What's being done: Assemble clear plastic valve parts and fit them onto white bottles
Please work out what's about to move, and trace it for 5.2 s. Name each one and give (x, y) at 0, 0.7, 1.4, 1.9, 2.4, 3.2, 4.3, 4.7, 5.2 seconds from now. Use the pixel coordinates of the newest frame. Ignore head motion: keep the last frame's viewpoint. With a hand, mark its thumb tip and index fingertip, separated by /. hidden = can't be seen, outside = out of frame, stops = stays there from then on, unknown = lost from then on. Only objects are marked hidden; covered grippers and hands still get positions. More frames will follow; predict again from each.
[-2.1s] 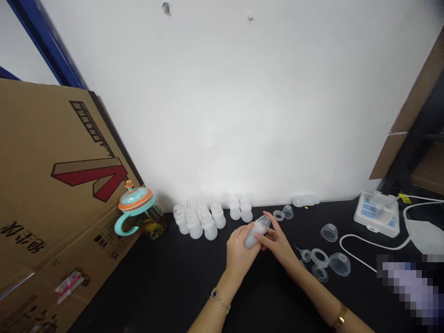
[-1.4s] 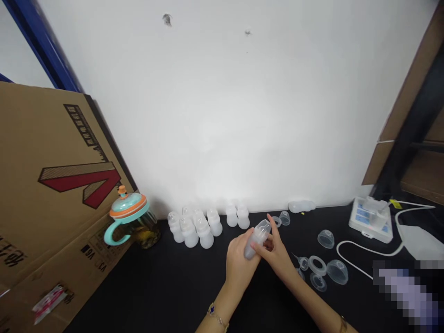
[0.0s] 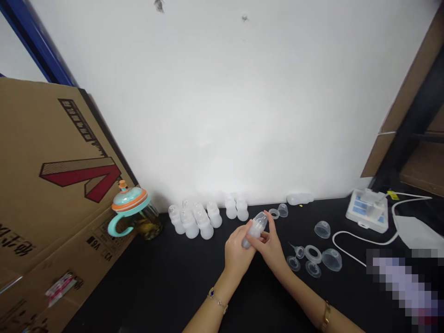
white bottle with clear cap: (255, 229) (254, 229) (255, 230) (254, 230) (254, 230) (256, 230) (241, 218) (237, 223) (238, 226)
white bottle without cap: (242, 208) (242, 208) (242, 208) (242, 208) (242, 208) (242, 208) (243, 206) (252, 220) (252, 220)
left hand: (254, 237)/(253, 221) (252, 238)/(252, 221) (253, 237)/(251, 219) (252, 238)/(253, 221) (252, 237)/(252, 222) (252, 237)/(253, 221) (239, 230)/(235, 214) (229, 230)/(234, 213) (229, 232)/(232, 218)
right hand: (249, 235)/(263, 212) (248, 235)/(263, 212) (249, 236)/(262, 212) (249, 235)/(262, 212) (248, 237)/(261, 213) (249, 237)/(263, 213) (252, 235)/(246, 226) (253, 234)/(246, 228) (255, 232)/(250, 226)

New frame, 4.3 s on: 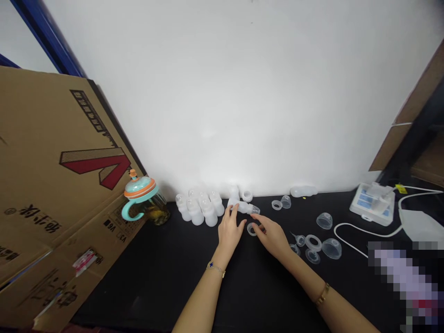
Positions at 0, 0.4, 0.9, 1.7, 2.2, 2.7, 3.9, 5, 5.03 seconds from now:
white bottle with clear cap: (244, 208) (240, 213) (241, 215) (171, 203) (177, 212) (187, 221) (189, 225) stops
white bottle without cap: (246, 195) (250, 208) stops
left hand: (242, 219)/(238, 204) (232, 218)/(238, 203) (232, 221)/(236, 208) (185, 203)/(181, 208) (188, 214)/(176, 215) (197, 213)/(178, 208) (260, 237)/(264, 232) (255, 229)/(257, 227) (255, 229)/(257, 227)
right hand: (255, 224)/(249, 215) (255, 223)/(249, 217) (258, 221)/(253, 216) (263, 215)/(260, 206) (266, 213)/(264, 205) (274, 207)/(271, 201) (265, 224)/(260, 222) (258, 226)/(255, 217) (258, 226)/(255, 217)

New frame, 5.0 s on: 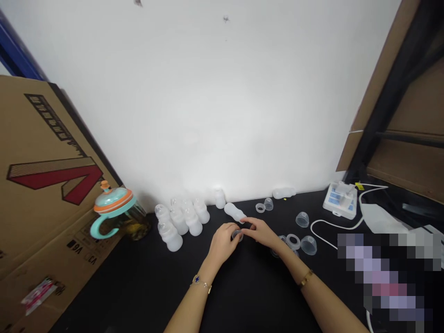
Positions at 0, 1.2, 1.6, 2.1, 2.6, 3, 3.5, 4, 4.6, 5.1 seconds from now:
clear silicone nipple valve: hidden (275, 251) (273, 247) (253, 232) (252, 231) (251, 218) (243, 224) (243, 224) (245, 215) (241, 219)
left hand: (240, 233)/(242, 231) (244, 240)/(245, 235) (244, 233)/(244, 229) (240, 224)/(241, 227) (238, 222)/(239, 225) (244, 231)/(240, 220) (246, 234)/(244, 222) (245, 234)/(241, 220) stops
right hand: (242, 230)/(239, 221) (275, 248)/(272, 242) (272, 242)/(268, 242) (259, 229)/(256, 231) (251, 227)/(254, 230) (250, 212)/(255, 220) (245, 223)/(251, 225) (245, 229)/(241, 220) (248, 214)/(245, 213) (244, 219)/(242, 217)

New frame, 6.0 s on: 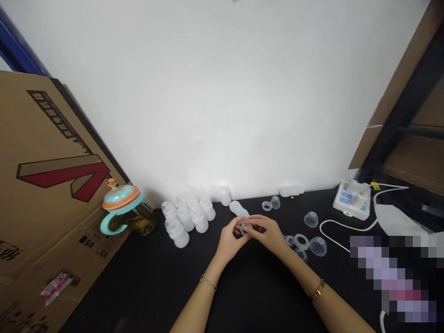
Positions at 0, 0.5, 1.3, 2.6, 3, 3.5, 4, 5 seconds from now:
left hand: (252, 233)/(248, 219) (252, 235)/(248, 219) (247, 227)/(241, 216) (243, 229)/(244, 225) (246, 227)/(248, 227) (245, 230)/(247, 230) (245, 228)/(244, 232) (244, 229)/(243, 232)
right hand: (246, 228)/(243, 225) (252, 219)/(249, 220) (251, 220)/(249, 216) (247, 229)/(245, 231) (247, 228)/(249, 234) stops

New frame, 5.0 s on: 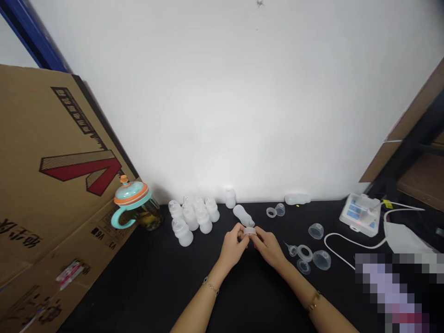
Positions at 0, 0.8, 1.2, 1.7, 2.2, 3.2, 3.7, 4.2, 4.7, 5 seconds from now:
right hand: (251, 233)/(254, 243) (251, 232)/(253, 242) (251, 234)/(250, 242) (250, 234)/(249, 238) (250, 233)/(251, 243) (250, 233)/(249, 242) (250, 234)/(247, 236) (250, 233)/(250, 242) stops

